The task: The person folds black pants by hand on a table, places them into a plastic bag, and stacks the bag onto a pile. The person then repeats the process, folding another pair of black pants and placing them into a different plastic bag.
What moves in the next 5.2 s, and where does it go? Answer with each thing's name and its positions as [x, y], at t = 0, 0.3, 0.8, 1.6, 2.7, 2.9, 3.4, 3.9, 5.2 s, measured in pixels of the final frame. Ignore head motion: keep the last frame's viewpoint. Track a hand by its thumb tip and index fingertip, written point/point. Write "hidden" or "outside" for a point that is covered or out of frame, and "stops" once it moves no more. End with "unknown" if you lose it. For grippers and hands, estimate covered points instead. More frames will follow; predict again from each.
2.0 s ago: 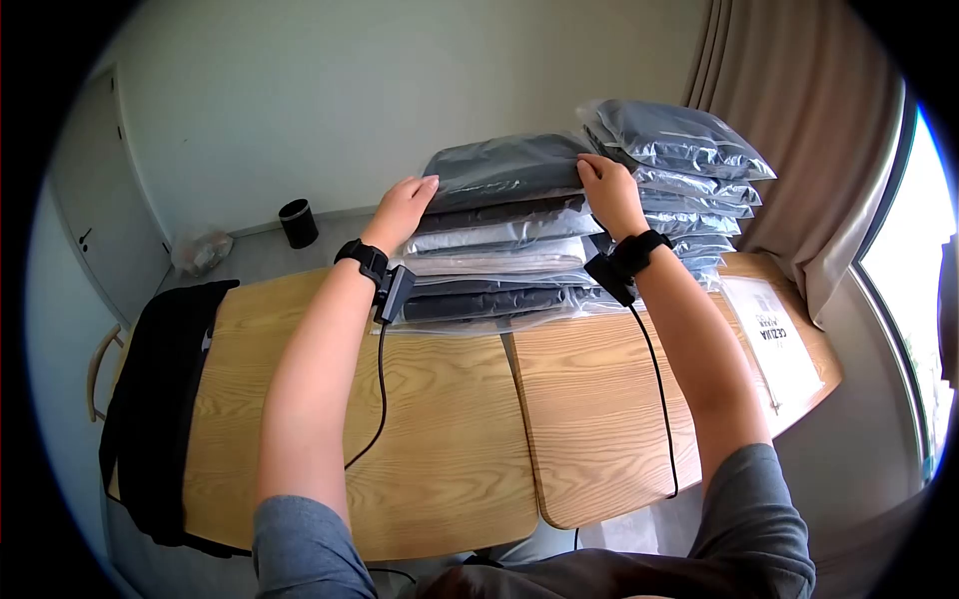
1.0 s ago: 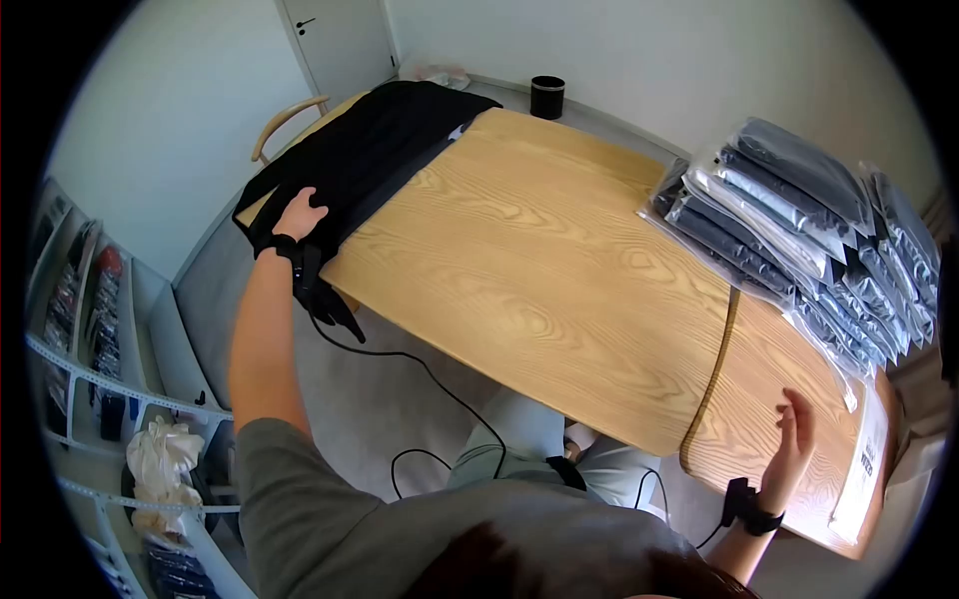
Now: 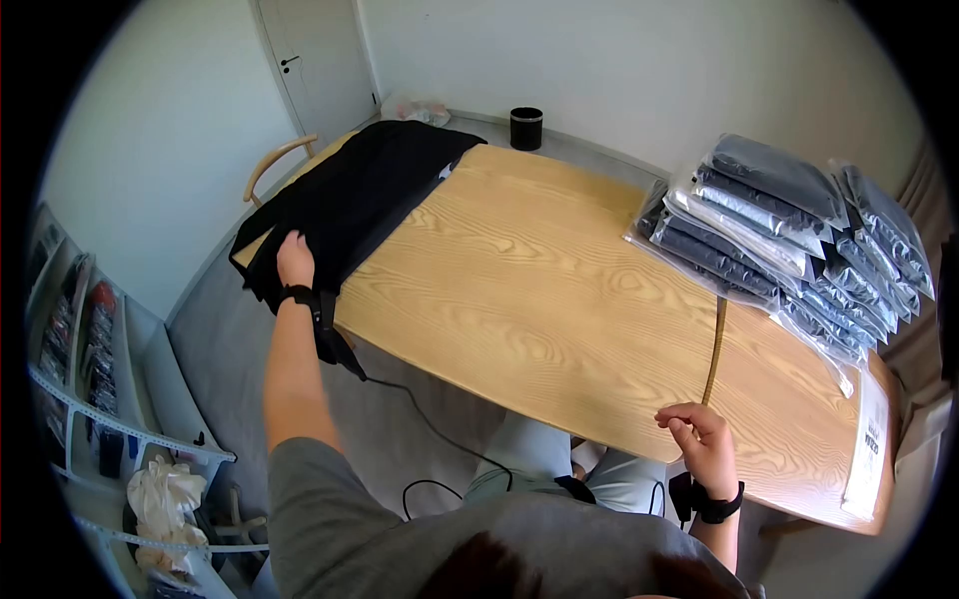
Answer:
black pants: [351, 198] [375, 225] [508, 294] [509, 316] [422, 391] [421, 413] [403, 448] [400, 424] [422, 416]
left hand: [304, 230]/[298, 227] [420, 291]/[418, 289] [480, 366]/[490, 350] [515, 186]/[497, 157] [279, 399]/[247, 346] [267, 410]/[267, 389] [247, 476]/[242, 456] [250, 386]/[263, 377] [357, 552]/[369, 529]
right hand: [670, 419]/[664, 411] [580, 368]/[558, 374] [537, 402]/[543, 393] [668, 418]/[667, 405] [575, 338]/[562, 336] [564, 329]/[548, 321] [521, 347]/[504, 344] [479, 308]/[457, 317] [423, 367]/[402, 357]

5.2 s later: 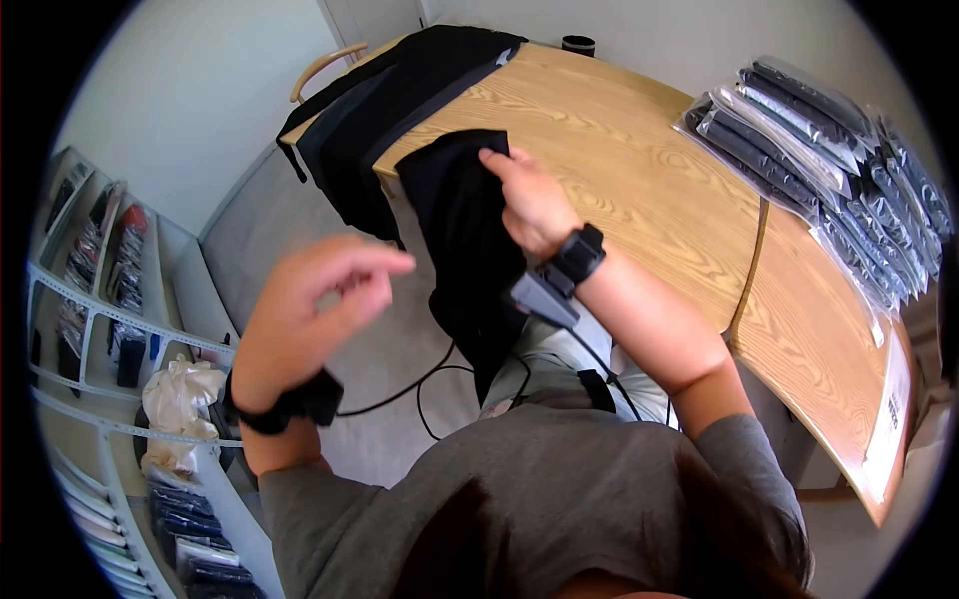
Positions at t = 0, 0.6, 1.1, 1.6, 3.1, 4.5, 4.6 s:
black pants: [468, 247] [430, 209] [468, 251] [425, 171] hidden [695, 271] [699, 274]
left hand: [382, 293]/[405, 266] [320, 243]/[283, 138] [447, 166]/[423, 138] outside unknown
right hand: [486, 146]/[466, 141] [419, 129]/[403, 129] [475, 138]/[453, 132] [517, 262]/[528, 226] unknown

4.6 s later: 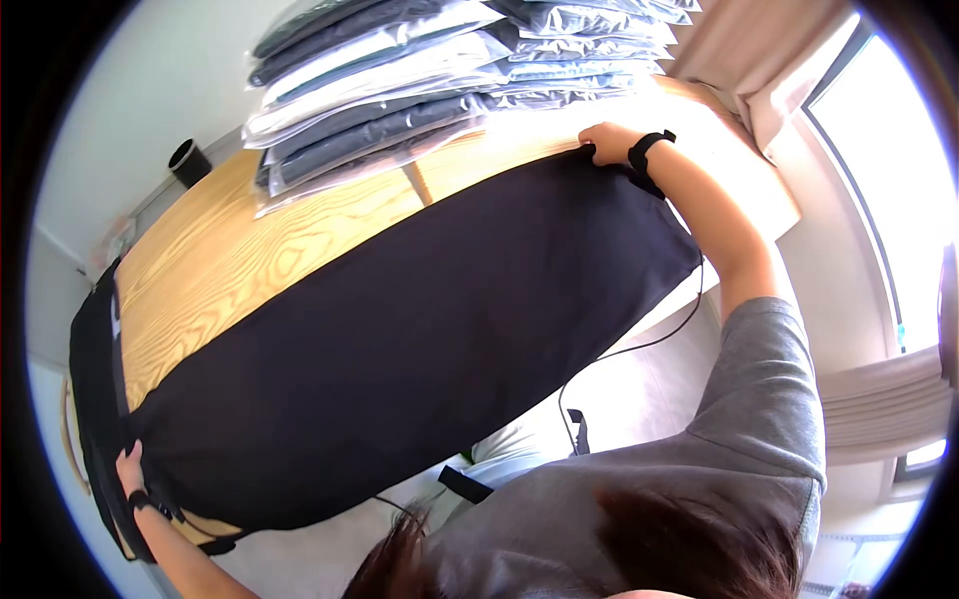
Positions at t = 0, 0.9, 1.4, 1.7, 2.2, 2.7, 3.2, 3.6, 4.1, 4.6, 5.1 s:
black pants: [420, 332] [431, 323] [467, 293] [456, 283] [416, 293] [395, 301] [396, 314] [458, 296] [467, 289] [487, 296] [496, 297]
left hand: [133, 435]/[128, 437] [132, 392]/[128, 396] [216, 462]/[189, 424] [375, 517]/[349, 465] [346, 486]/[336, 463] [337, 509]/[321, 498] [214, 475]/[185, 451] [265, 469]/[227, 435] [276, 461]/[242, 434] [270, 464]/[237, 436] [266, 464]/[236, 436]
right hand: [603, 156]/[591, 146] [669, 152]/[674, 160] [717, 223]/[717, 234] [723, 226]/[726, 236] [700, 218]/[708, 229] [711, 204]/[714, 215] [711, 213]/[707, 219] [722, 226]/[725, 238] [688, 159]/[680, 152] [659, 152]/[661, 146] [671, 142]/[667, 143]

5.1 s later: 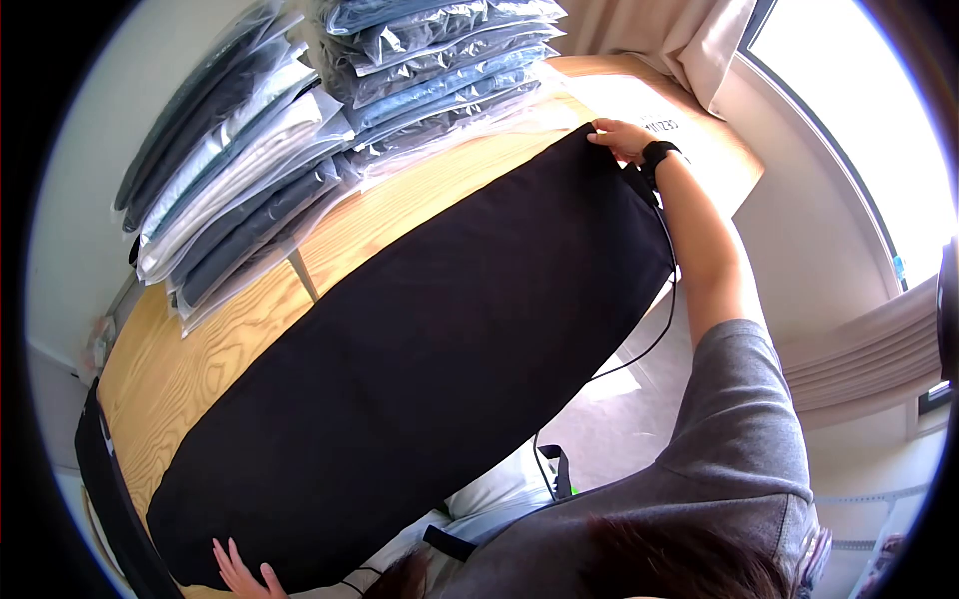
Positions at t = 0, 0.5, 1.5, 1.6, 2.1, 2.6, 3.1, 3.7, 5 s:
black pants: [417, 367] [420, 364] [280, 513] [284, 498] [299, 459] [314, 438] [343, 404] [354, 400] [354, 400]
left hand: [254, 556]/[222, 535] [255, 557]/[223, 536] [208, 585]/[188, 572] [187, 571]/[165, 564] [170, 556]/[157, 552] [148, 541]/[146, 535] [148, 501]/[132, 482] outside/[267, 567] [269, 586]/[262, 558]
right hand: [585, 133]/[583, 135] [572, 140]/[576, 137] [361, 558]/[302, 564] [356, 553]/[297, 560] [353, 546]/[301, 554] [348, 550]/[299, 553] [349, 547]/[300, 549] [343, 561]/[301, 548] [414, 506]/[373, 494]

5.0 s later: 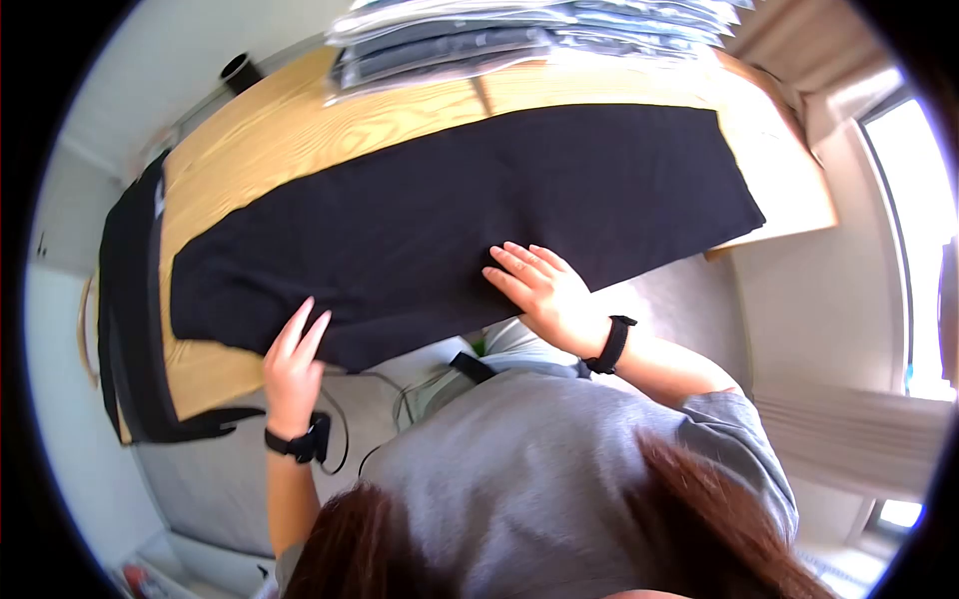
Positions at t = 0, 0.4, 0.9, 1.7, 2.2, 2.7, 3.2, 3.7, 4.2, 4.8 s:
black pants: [465, 225] [503, 225] [497, 202] [439, 219] [429, 222] [428, 226] [483, 211] [499, 213] [500, 201] [432, 218]
left hand: [305, 354]/[323, 314] [293, 361]/[315, 328] [268, 336]/[269, 328] [264, 293]/[250, 314] [212, 375]/[209, 343] [222, 332]/[220, 331] [222, 330]/[220, 328] [220, 333]/[219, 332] [456, 154]/[460, 135] [554, 173]/[550, 175]
right hand: [520, 294]/[494, 268] [729, 235]/[715, 208] [764, 199]/[758, 192] [742, 165]/[738, 167] [749, 180]/[743, 182] [746, 179]/[744, 178] [737, 186]/[753, 204] [742, 187]/[747, 196] [728, 135]/[730, 134] [577, 252]/[577, 215]

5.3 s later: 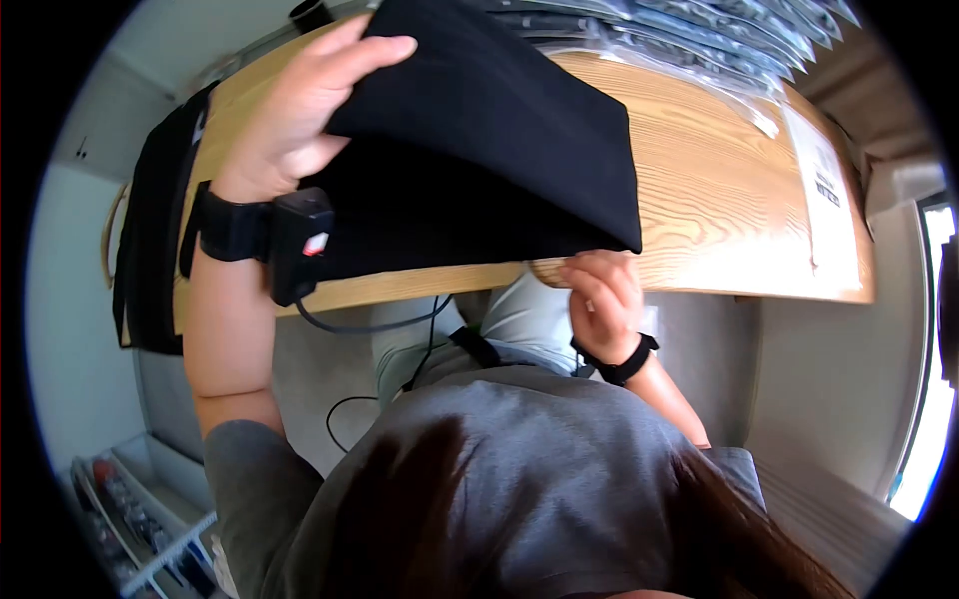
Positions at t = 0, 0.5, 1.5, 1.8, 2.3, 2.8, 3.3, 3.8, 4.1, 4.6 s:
black pants: [472, 172] [335, 210] [315, 223] [321, 224] [304, 225] [351, 209] [361, 208] [391, 175] [415, 172] [315, 206]
left hand: [403, 38]/[424, 20] [182, 206]/[186, 188] [180, 243]/[181, 219] [185, 252]/[181, 232] [200, 246]/[202, 249] [227, 242]/[234, 242] [211, 245]/[224, 238] [340, 211]/[312, 189] [363, 248]/[339, 207] [400, 270]/[381, 231]
right hand: [576, 276]/[563, 261] [500, 251]/[479, 198] [475, 255]/[444, 215] [474, 255]/[442, 213] [445, 220]/[475, 168] [544, 183]/[557, 138] [371, 278]/[360, 225] [307, 178]/[312, 200] [338, 186]/[373, 181] [236, 163]/[247, 153]

